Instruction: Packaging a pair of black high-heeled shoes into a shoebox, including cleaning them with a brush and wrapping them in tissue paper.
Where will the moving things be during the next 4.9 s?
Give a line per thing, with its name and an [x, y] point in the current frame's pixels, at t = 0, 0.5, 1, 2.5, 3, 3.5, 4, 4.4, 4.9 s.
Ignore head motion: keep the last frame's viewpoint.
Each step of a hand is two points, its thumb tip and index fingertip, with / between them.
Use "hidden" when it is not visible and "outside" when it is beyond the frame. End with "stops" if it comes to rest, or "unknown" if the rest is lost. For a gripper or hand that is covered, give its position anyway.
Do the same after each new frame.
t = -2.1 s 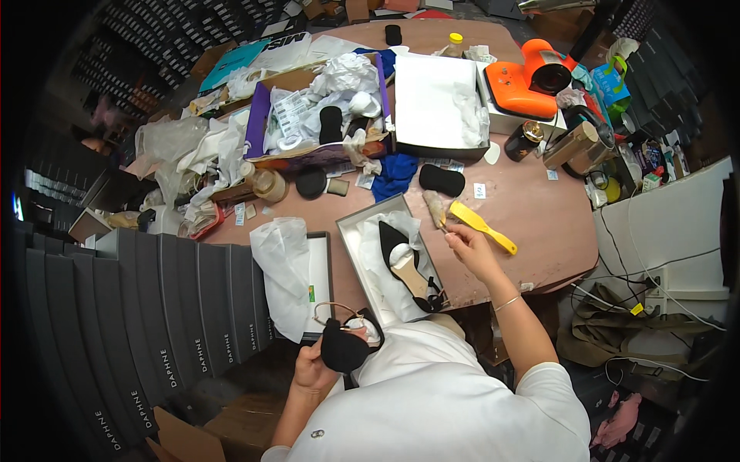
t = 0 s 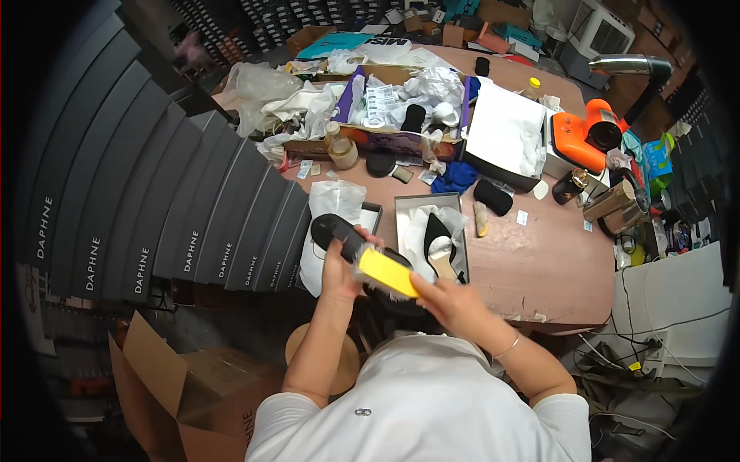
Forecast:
black high-heeled shoe: [361, 252] [380, 241] [458, 236] [442, 238] [435, 235] [434, 255] [426, 251] [417, 266] [382, 262]
black high-heeled shoe: [441, 252] [441, 252] hidden [493, 260] [476, 246] [472, 265] [497, 260] stops
yellow brush: [393, 275] [511, 248] [520, 238] stops
left hand: [340, 233]/[352, 231] [379, 229]/[379, 215] [443, 263]/[450, 246] [444, 239]/[453, 236] [432, 258]/[447, 248] [431, 232]/[455, 245] [419, 226]/[441, 229] [425, 284]/[437, 275] [383, 252]/[389, 250]
right hand: [431, 300]/[425, 274] [511, 266]/[517, 249] [447, 260]/[469, 213] [496, 255]/[491, 246] [475, 268]/[468, 256] [490, 232]/[465, 240] [497, 287]/[490, 265] [467, 263]/[459, 232] [433, 309]/[429, 251]

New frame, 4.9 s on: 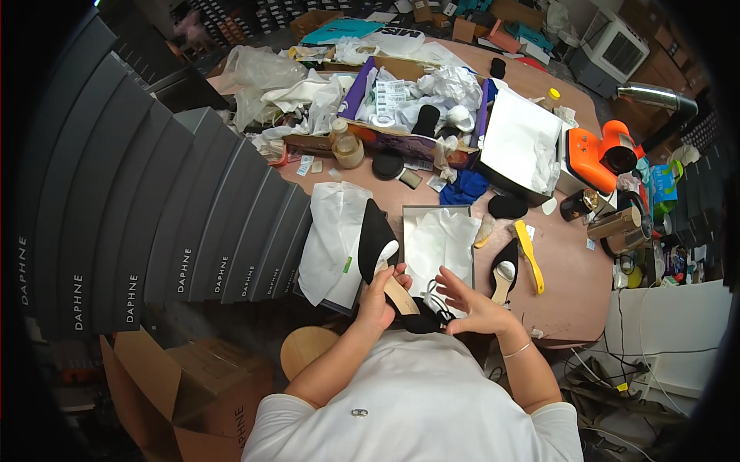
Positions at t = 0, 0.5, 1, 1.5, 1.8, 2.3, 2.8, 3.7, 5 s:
black high-heeled shoe: [391, 277] [474, 278] [478, 290] [411, 332] [427, 294] [441, 309] [448, 310] [362, 271] [312, 241]
white tissue shoe bag: [332, 240] [339, 238] [399, 188] [387, 244] [390, 243] [414, 252] [413, 252] [359, 252] [327, 255]
left hand: [392, 267]/[397, 264] [354, 205]/[348, 193] [383, 221]/[373, 220] [360, 273]/[353, 268] [356, 281]/[366, 268] [408, 253]/[409, 246] [413, 278]/[411, 272] [320, 263]/[324, 257] [284, 258]/[294, 259]
right hand: [444, 336]/[441, 271] [464, 328]/[461, 303] [525, 356]/[474, 301] [435, 363]/[416, 324] [433, 303]/[426, 271] [475, 341]/[442, 307] [488, 335]/[445, 301] [368, 298]/[376, 266] [347, 217]/[341, 205]

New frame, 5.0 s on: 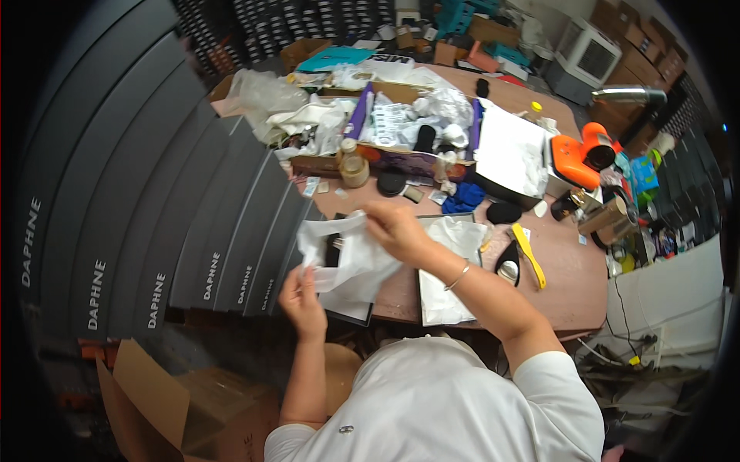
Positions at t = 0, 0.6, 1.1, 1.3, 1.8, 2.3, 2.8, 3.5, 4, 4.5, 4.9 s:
black high-heeled shoe: [508, 267] [508, 267] [508, 267] [507, 277] [503, 273] [508, 271] [500, 271] [506, 326] [506, 335] [519, 335] hidden
white tissue shoe bag: [347, 263] [360, 267] [367, 261] [367, 261] [367, 261] [367, 261] [365, 254] [361, 276] stops
white tissue shoe bag: [451, 260] [449, 269] [445, 307] [434, 307] [431, 271] [431, 271] [431, 271] [446, 251] [475, 286] [497, 296] [516, 262]
left hand: [306, 269]/[314, 269] [395, 293]/[384, 271] [417, 302]/[426, 288] [407, 294]/[413, 282] [486, 313]/[493, 289] [490, 284]/[489, 277] [378, 282]/[385, 257] [463, 207]/[459, 195] [459, 285]/[465, 273] [510, 336]/[526, 321] [496, 319]/[523, 308]
right hand: [367, 223]/[361, 213] [454, 255]/[455, 244] [491, 322]/[515, 293] [488, 312]/[498, 298] [492, 319]/[515, 296] [522, 298]/[535, 279] [484, 311]/[496, 289] [568, 386]/[529, 353] [556, 342]/[530, 335] [545, 338]/[528, 323] [525, 315]/[526, 298]

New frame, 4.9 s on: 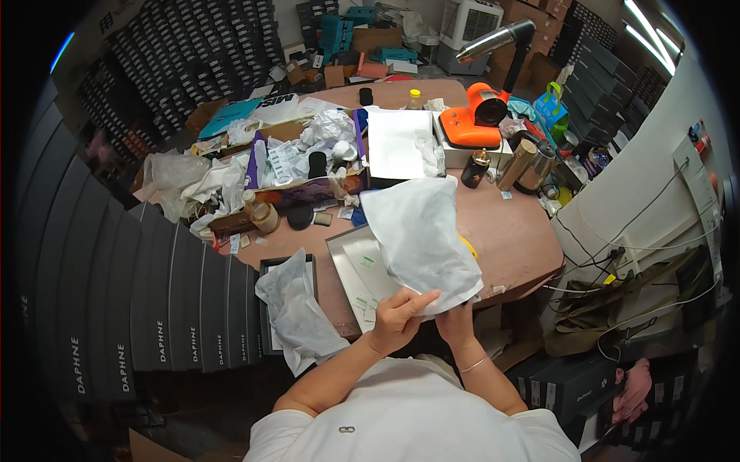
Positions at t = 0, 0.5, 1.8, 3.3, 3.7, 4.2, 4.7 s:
white tissue shoe bag: [296, 312] [296, 312] [284, 325] [358, 314] [355, 310] [353, 291] [353, 291]
white tissue shoe bag: [422, 243] [451, 267] [439, 258] [439, 258] [439, 258] [442, 249] [415, 259]
white cardboard divider: hidden hidden hidden [360, 266] [374, 277] [369, 266] [369, 266]
left hand: [416, 302]/[433, 282] [454, 339]/[473, 323] [290, 346]/[313, 333] [350, 270]/[358, 259] [361, 302]/[359, 301] [409, 281]/[413, 281] [415, 292]/[409, 275]
right hand: [449, 288]/[447, 271] [460, 279]/[456, 261] [307, 338]/[298, 349] [377, 328]/[373, 301] [391, 331]/[389, 310] [454, 264]/[450, 253] [448, 321]/[433, 312]

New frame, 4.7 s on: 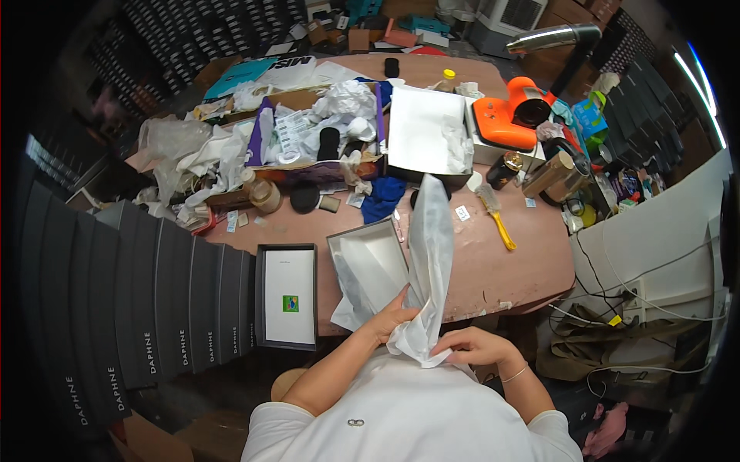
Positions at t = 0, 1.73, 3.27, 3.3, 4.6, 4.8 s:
yellow brush: [496, 216] [496, 216] [472, 233] [470, 236] hidden hidden
gray shoebox base: [373, 273] [373, 289] [538, 277] [536, 277] hidden hidden
gray DAPHNE shoebox lid: [287, 296] [371, 281] [547, 268] [546, 268] hidden hidden
left hand: [423, 309]/[419, 283] [346, 301]/[347, 299] [477, 265]/[482, 261] [473, 271]/[478, 266] [322, 381]/[307, 368] [322, 387]/[305, 374]
right hand: [453, 349]/[439, 337] [395, 276]/[403, 270] [563, 277]/[566, 266] [557, 271]/[563, 261] unknown

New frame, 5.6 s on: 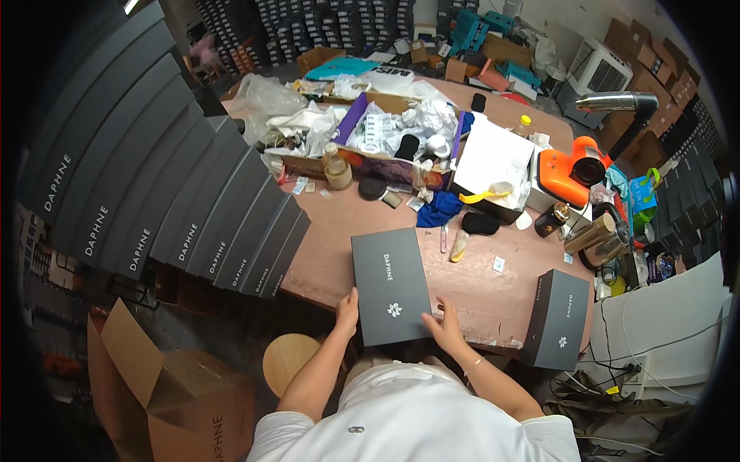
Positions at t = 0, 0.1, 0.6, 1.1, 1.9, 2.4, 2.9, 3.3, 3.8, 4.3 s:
gray shoebox base: [391, 291] [391, 290] [371, 265] stops
gray DAPHNE shoebox lid: [391, 285] [391, 286] [321, 265] [312, 269] stops
black high-heeled shoe: hidden hidden hidden hidden hidden hidden [398, 281] [437, 281] [438, 271] [343, 279]
white tissue shoe bag: hidden hidden [396, 268] [409, 272] [438, 258] [383, 262] [361, 300] [374, 293] [325, 219] [323, 234]
white paper stuffing ball: hidden hidden hidden hidden hidden hidden hidden hidden [428, 259] [341, 263]
left hand: [360, 290]/[365, 292] [362, 288]/[369, 290] [320, 265]/[312, 241] [418, 271]/[416, 252] [416, 291]/[420, 281] [348, 276]/[376, 290] [335, 292]/[347, 292] [328, 276]/[351, 278] [284, 229]/[281, 221] [332, 275]/[354, 282]
right hand: [418, 321]/[430, 306] [416, 308]/[426, 303] [335, 319]/[343, 292] [423, 278]/[424, 268] [453, 242]/[452, 239] [407, 266]/[411, 266] [384, 295]/[390, 263] [431, 272]/[434, 271] [474, 280]/[480, 276] [362, 323]/[366, 293]

